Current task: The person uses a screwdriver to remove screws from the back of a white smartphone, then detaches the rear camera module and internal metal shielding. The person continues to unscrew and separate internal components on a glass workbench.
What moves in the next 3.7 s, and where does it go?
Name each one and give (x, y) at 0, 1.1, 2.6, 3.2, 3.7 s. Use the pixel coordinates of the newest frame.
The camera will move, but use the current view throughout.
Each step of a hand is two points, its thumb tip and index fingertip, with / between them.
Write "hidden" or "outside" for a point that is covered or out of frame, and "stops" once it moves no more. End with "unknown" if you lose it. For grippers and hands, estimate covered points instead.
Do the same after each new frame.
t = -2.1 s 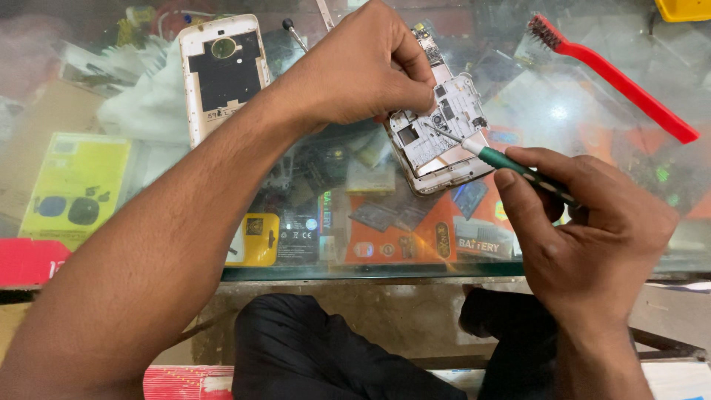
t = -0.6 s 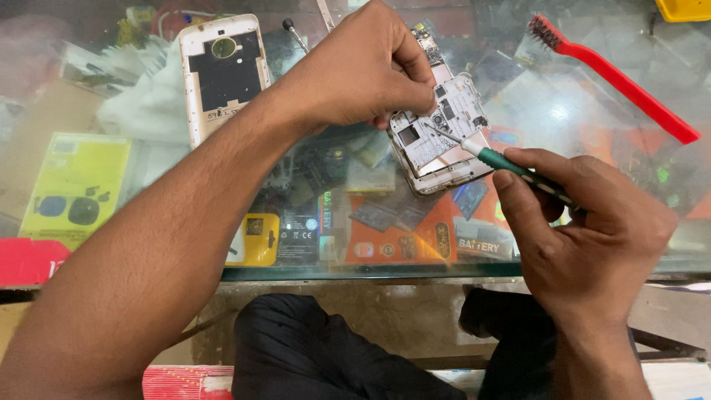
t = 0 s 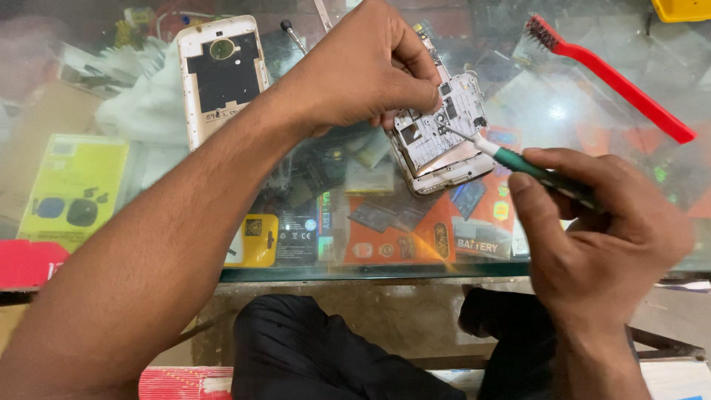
green screwdriver with white collar: (520, 164) (520, 152) (518, 156) (536, 105) (584, 102)
white inner phone plate with camera lens: (440, 120) (441, 124) (440, 123) (447, 114) (448, 91)
left hand: (432, 105)/(429, 103) (432, 107)/(429, 103) (430, 105)/(427, 103) (438, 95)/(438, 97) (434, 71)/(431, 76)
right hand: (523, 166)/(542, 151) (522, 159)/(543, 144) (522, 149)/(538, 132) (533, 111)/(548, 94) (579, 98)/(579, 71)

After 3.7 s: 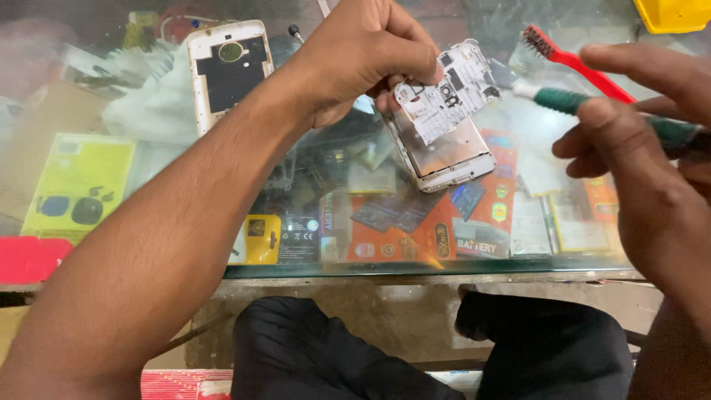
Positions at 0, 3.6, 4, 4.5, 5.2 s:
green screwdriver with white collar: (575, 104) (650, 98) (595, 168) (583, 177) (605, 160)
white inner phone plate with camera lens: (447, 93) (472, 3) (485, 125) (464, 147) (456, 171)
left hand: (434, 75)/(431, 79) outside (473, 101)/(477, 93) (458, 128)/(460, 120) (435, 147)/(467, 145)
right hand: (571, 101)/(571, 75) (653, 136)/(640, 127) (611, 178)/(643, 172) (585, 190)/(601, 179) (616, 186)/(624, 168)

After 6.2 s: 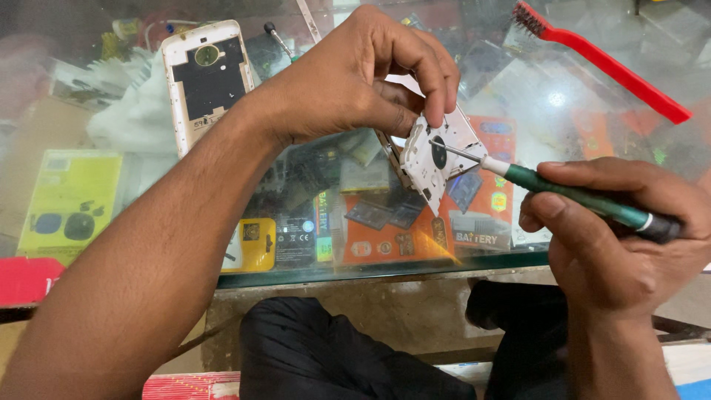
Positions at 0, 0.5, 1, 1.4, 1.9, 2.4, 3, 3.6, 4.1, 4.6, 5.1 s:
green screwdriver with white collar: (544, 183) (549, 180) (585, 137) (564, 129) (516, 142) (511, 141) (494, 157) (513, 147) (519, 128) (518, 123) (503, 125)
white inner phone plate with camera lens: (430, 159) (431, 159) (434, 124) (431, 106) (392, 114) (406, 95) (394, 120) (436, 113) (434, 86) (415, 57) (422, 75)
left hand: (407, 134)/(430, 125) (407, 133)/(430, 126) (434, 105)/(447, 100) (430, 78)/(446, 80) (385, 89)/(407, 89) (403, 65)/(428, 69) (378, 107)/(401, 102) (376, 86)/(421, 87) (431, 108)/(422, 67) (422, 51)/(445, 0) (441, 43)/(473, 13)
right hand: (547, 195)/(559, 178) (552, 192)/(562, 179) (617, 164)/(605, 146) (586, 159)/(600, 138) (535, 154)/(524, 130) (521, 148)/(515, 127) (508, 167)/(499, 139) (518, 165)/(524, 132) (530, 137)/(541, 122) (535, 137)/(540, 119) (511, 134)/(510, 119)

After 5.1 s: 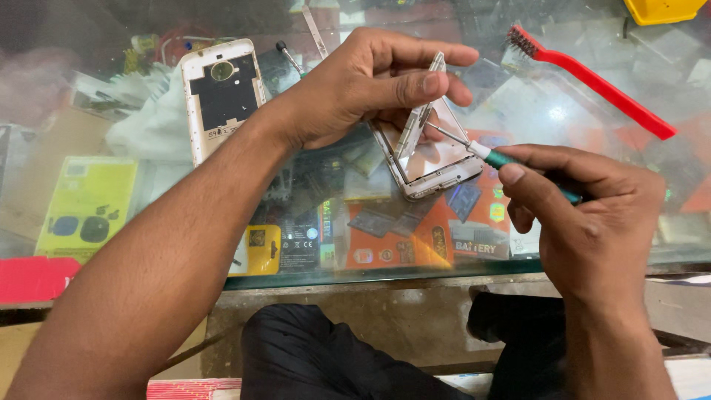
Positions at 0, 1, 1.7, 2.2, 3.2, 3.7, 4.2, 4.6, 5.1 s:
green screwdriver with white collar: (500, 161) (501, 161) (495, 166) (495, 160) (490, 157) (484, 163) (493, 160) (498, 156) (499, 154)
white inner phone plate with camera lens: (420, 113) (426, 113) (425, 113) (425, 113) (421, 108) (425, 111) (405, 97) (396, 88) (393, 84)
left hand: (438, 89)/(470, 55) (444, 99)/(465, 73) (444, 98)/(462, 76) (445, 99)/(462, 78) (442, 92)/(460, 71) (448, 102)/(459, 78) (451, 83)/(441, 62) (407, 65)/(429, 57) (391, 84)/(419, 52)
right hand: (508, 170)/(507, 155) (500, 174)/(504, 149) (488, 173)/(506, 138) (511, 166)/(517, 146) (507, 150)/(493, 172) (494, 166)/(505, 149) (492, 172)/(509, 152) (496, 167)/(513, 150) (498, 166)/(514, 149)

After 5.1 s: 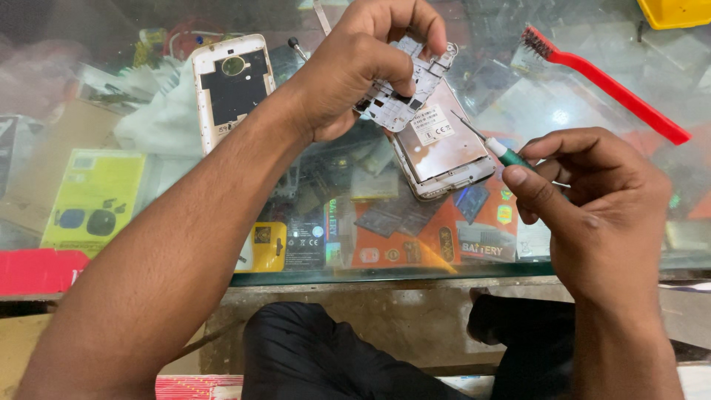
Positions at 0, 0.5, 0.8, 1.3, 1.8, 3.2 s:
white inner phone plate with camera lens: (407, 87) (419, 89) (431, 91) (440, 95) (443, 92) (462, 98)
left hand: (404, 87)/(434, 55) (408, 87)/(446, 54) (406, 90)/(470, 39) (414, 97)/(469, 71) (425, 95)/(468, 60) (442, 104)/(507, 48)
right hand: (510, 172)/(528, 155) (513, 172)/(527, 154) (503, 180)/(519, 154) (521, 167)/(521, 147) (533, 158)/(516, 147) (518, 172)/(544, 126)

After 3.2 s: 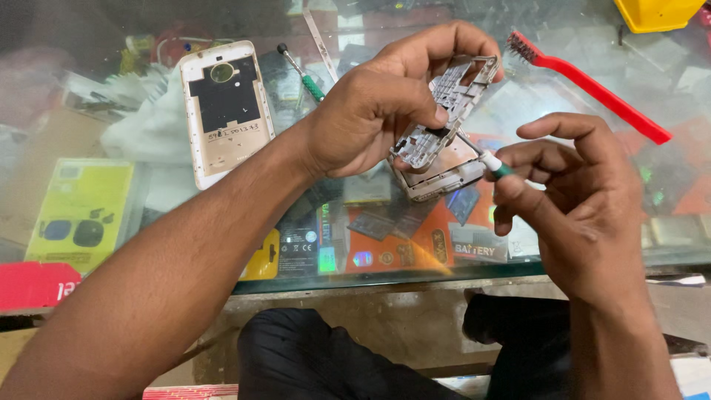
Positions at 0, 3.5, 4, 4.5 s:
green screwdriver with white collar: (501, 170) (365, 136) (431, 94) outside
right hand: (504, 183)/(528, 137) (378, 141)/(376, 118) (454, 103)/(447, 74) outside/(526, 6)

